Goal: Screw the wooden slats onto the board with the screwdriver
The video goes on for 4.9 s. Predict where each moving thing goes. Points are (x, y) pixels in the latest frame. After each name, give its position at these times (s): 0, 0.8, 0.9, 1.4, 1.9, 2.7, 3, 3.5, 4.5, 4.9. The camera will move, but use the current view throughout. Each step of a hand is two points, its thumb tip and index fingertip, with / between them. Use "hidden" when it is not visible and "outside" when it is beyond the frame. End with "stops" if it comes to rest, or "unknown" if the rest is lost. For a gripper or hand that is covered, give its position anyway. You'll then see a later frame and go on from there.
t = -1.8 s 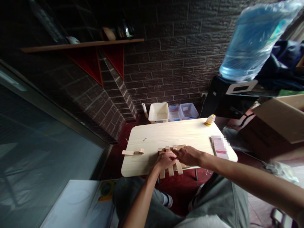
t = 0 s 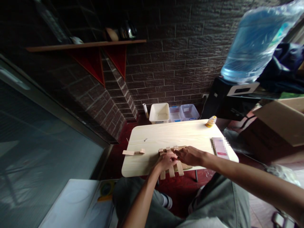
left hand: (176, 161)/(175, 164) (176, 162)/(174, 164) (176, 162)/(174, 164) (175, 162)/(173, 164) (175, 161)/(174, 165) (178, 159)/(178, 155) (179, 158)/(178, 157) (179, 158)/(179, 156) (175, 161)/(177, 161) (175, 162)/(176, 161)
right hand: (180, 158)/(178, 156) (179, 157)/(175, 158) (179, 157)/(175, 157) (176, 158)/(173, 152) (180, 157)/(176, 157) (178, 158)/(178, 154) (179, 159)/(176, 154) (181, 155)/(177, 153) stops

